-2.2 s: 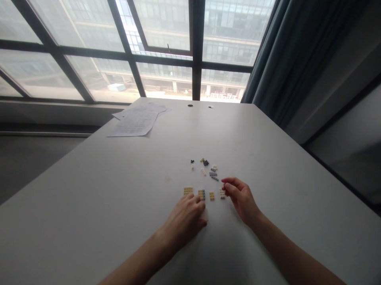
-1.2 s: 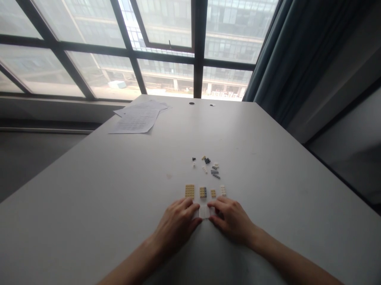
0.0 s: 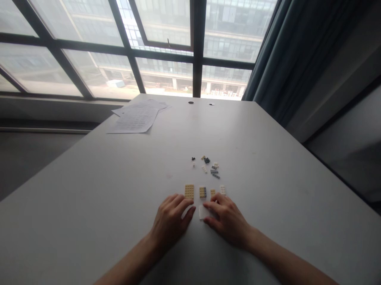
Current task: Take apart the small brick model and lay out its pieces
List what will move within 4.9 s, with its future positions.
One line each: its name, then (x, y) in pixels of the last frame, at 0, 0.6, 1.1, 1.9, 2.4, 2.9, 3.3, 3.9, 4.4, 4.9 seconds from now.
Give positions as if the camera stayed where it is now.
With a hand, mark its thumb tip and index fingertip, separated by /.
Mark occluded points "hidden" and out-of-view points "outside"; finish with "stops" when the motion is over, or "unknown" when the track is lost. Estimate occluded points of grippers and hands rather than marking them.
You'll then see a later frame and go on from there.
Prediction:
white flat square tile: (204, 212) (201, 212) (215, 203) (222, 203) (237, 192) (236, 191) stops
left hand: (193, 207)/(193, 206) (192, 207)/(193, 207) (193, 207)/(193, 208) (191, 204)/(191, 204) (190, 205)/(191, 205) (190, 205)/(191, 205) (188, 191)/(188, 191) (199, 176)/(198, 169) (205, 172)/(203, 171) (201, 175)/(203, 171)
right hand: (205, 219)/(203, 206) (205, 219)/(203, 210) (217, 206)/(216, 197) (223, 208)/(222, 198) (235, 195)/(233, 188) (234, 195)/(231, 187) (221, 182)/(219, 173) (213, 171)/(211, 165) (217, 170)/(214, 172) (208, 177)/(207, 169)

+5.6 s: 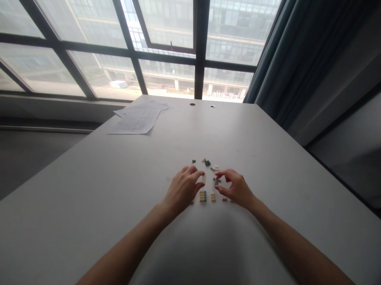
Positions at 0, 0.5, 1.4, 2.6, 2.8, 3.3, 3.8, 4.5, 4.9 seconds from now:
long white brick: (204, 179) (212, 219) (213, 217) (218, 219) (218, 219) (218, 217) stops
long gray brick: (216, 181) (218, 219) (216, 217) (216, 216) stops
left hand: (202, 186)/(205, 179) (208, 224)/(213, 216) (210, 224)/(213, 214) (206, 223)/(214, 222) (207, 224)/(213, 223) (208, 224)/(214, 223) (207, 225)/(215, 220) (207, 224)/(214, 218) (199, 195)/(201, 190)
right hand: (218, 188)/(215, 178) (220, 224)/(215, 213) (218, 224)/(216, 212) (223, 221)/(211, 218) (223, 218)/(216, 210) (220, 222)/(220, 214) (220, 220)/(219, 212) (223, 210)/(222, 199) (231, 191)/(228, 186)

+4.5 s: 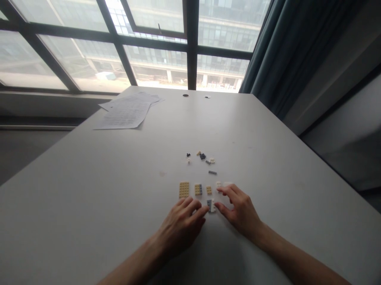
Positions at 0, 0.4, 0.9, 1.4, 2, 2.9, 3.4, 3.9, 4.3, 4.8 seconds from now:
long gray brick: (213, 173) (213, 173) (211, 171) (209, 170) (209, 169) (212, 189) (206, 199) (202, 208) (206, 205) (207, 204)
left hand: (202, 216)/(209, 210) (193, 189)/(195, 184) (187, 161)/(189, 157) (188, 163)/(190, 160) (187, 164)/(190, 160) (205, 196)/(211, 192) (200, 212)/(204, 213) (200, 216)/(201, 218) (204, 219)/(208, 217) (202, 219)/(208, 215)
right hand: (218, 202)/(217, 192) (226, 183)/(223, 178) (213, 171)/(211, 172) (212, 169)/(211, 171) (214, 169)/(211, 169) (212, 190)/(212, 188) (215, 203)/(210, 199) (217, 213)/(211, 211) (216, 214)/(211, 214) (215, 212)/(210, 206)

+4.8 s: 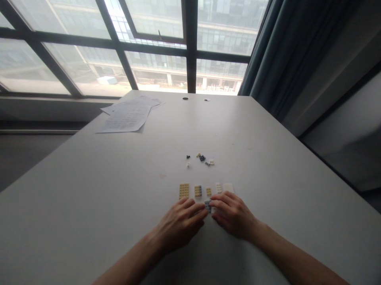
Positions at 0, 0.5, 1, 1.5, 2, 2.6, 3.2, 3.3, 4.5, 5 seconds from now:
black square brick: (202, 158) (202, 158) (202, 158) (202, 158) (201, 160) (212, 180) (218, 193) (219, 196) (217, 202) (225, 203)
left hand: (202, 220)/(208, 216) (203, 219)/(210, 215) (202, 220)/(210, 214) (197, 183)/(199, 178) (201, 163)/(203, 163) (207, 184)/(209, 180) (219, 195)/(217, 191) (220, 196)/(215, 195) (219, 199)/(209, 200) (206, 188)/(203, 192)
right hand: (215, 214)/(210, 207) (214, 211)/(209, 205) (213, 212)/(208, 203) (219, 202)/(215, 197) (220, 202)/(216, 198) (221, 198)/(219, 188) (222, 199)/(219, 194) (222, 199)/(219, 196) (217, 207)/(215, 199) (227, 207)/(225, 203)

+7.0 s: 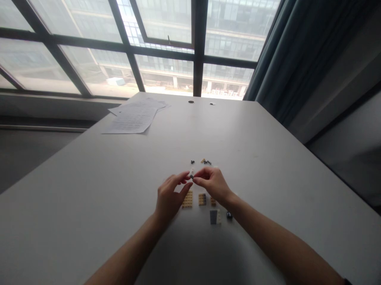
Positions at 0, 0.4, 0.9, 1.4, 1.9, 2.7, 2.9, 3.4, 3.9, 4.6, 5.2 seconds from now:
small gray brick: (192, 177) (190, 181) (191, 180) (191, 181) (190, 181) (182, 174) (185, 176) (186, 177) (189, 179) (210, 207) (231, 233)
small gray brick: (209, 162) (209, 162) (209, 163) (206, 173) (205, 175) (198, 176) (197, 175) (202, 174) (209, 176) (234, 235) (234, 233)
left hand: (191, 183)/(189, 174) (190, 184)/(191, 178) (191, 184)/(191, 180) (191, 184)/(192, 180) (191, 184)/(191, 179) (183, 177)/(180, 173) (185, 180)/(183, 175) (187, 181)/(186, 176) (189, 182)/(189, 177) (227, 242)/(225, 249) (225, 253)/(231, 245)
right hand: (193, 180)/(194, 180) (191, 182)/(192, 182) (211, 161)/(210, 161) (207, 171)/(205, 173) (210, 177)/(204, 170) (207, 176)/(201, 171) (202, 176)/(195, 177) (203, 179)/(200, 170) (210, 179)/(207, 175) (238, 239)/(232, 232) (237, 236)/(233, 229)

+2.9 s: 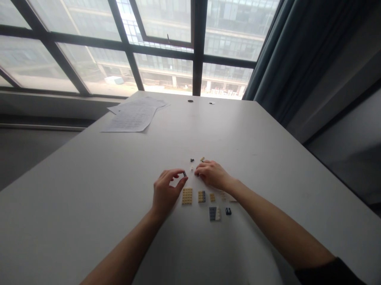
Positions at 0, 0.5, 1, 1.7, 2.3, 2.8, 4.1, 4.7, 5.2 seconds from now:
small gray brick: (185, 174) (186, 175) (189, 177) (210, 204) (230, 229) (232, 223) (231, 218) stops
small gray brick: (196, 173) (201, 173) (209, 174) (233, 231) (233, 229) (235, 223) stops
tiny white piece: (192, 169) (192, 169) (192, 169) (192, 169) (192, 169) (192, 169) (192, 169) (192, 169) (208, 188)
left hand: (185, 178)/(183, 173) (187, 178)/(186, 174) (189, 180)/(188, 175) (226, 238)/(224, 244) (224, 249)/(230, 241) (226, 247)/(232, 235) (227, 245)/(232, 237) (193, 169)/(194, 164) (209, 190)/(208, 185)
right hand: (202, 174)/(195, 176) (202, 177)/(200, 168) (209, 177)/(207, 173) (237, 235)/(231, 228) (236, 232)/(232, 226) (236, 225)/(232, 221) (237, 225)/(233, 220) (241, 225)/(236, 219) (238, 209)/(235, 197)

